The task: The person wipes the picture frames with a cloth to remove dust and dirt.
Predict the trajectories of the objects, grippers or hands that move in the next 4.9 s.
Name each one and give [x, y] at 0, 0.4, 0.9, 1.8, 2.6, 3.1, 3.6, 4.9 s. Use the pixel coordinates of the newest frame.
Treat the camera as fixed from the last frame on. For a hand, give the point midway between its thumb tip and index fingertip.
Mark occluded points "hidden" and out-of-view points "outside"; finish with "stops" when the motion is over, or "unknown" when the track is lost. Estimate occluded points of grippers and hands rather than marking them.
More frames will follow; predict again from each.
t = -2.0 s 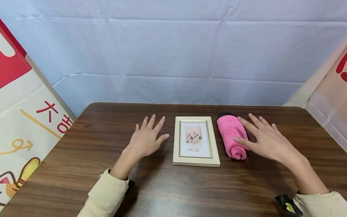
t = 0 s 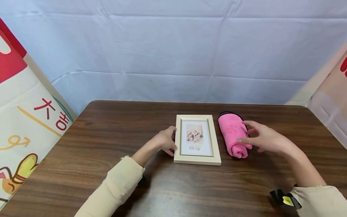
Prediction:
right hand: [243, 131] [238, 134] [237, 135] [234, 133] [236, 136] [236, 136] stops

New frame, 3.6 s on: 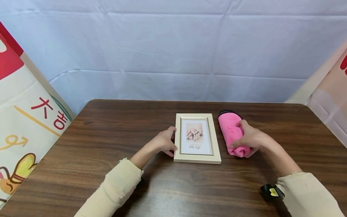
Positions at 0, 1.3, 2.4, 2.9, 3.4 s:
right hand: [236, 136] [238, 137] [239, 136] [241, 135] [241, 130]

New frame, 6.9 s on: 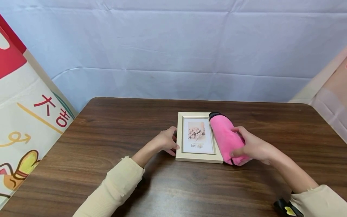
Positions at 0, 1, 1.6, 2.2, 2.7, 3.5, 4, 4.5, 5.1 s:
rolled pink cloth: [227, 138] [225, 131] [223, 123] [224, 126] [226, 136] [225, 134] [217, 121] [204, 121] [193, 124]
right hand: [233, 142] [230, 134] [229, 127] [229, 130] [232, 139] [232, 137] [225, 125] [211, 125] [201, 127]

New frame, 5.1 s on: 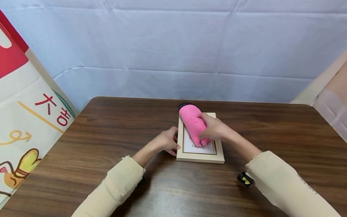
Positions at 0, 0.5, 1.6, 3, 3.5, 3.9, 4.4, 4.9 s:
rolled pink cloth: [194, 124] [198, 124] [210, 121] [190, 127] [193, 126] [202, 123] [210, 121] [206, 122]
right hand: [202, 127] [207, 127] [217, 124] [197, 130] [201, 129] [210, 126] [217, 125] [213, 126]

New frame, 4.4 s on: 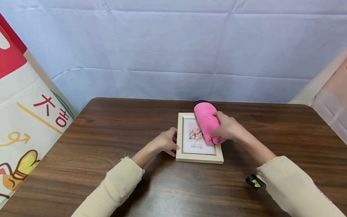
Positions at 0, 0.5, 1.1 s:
rolled pink cloth: [209, 122] [205, 122] [196, 123]
right hand: [216, 125] [212, 126] [203, 127]

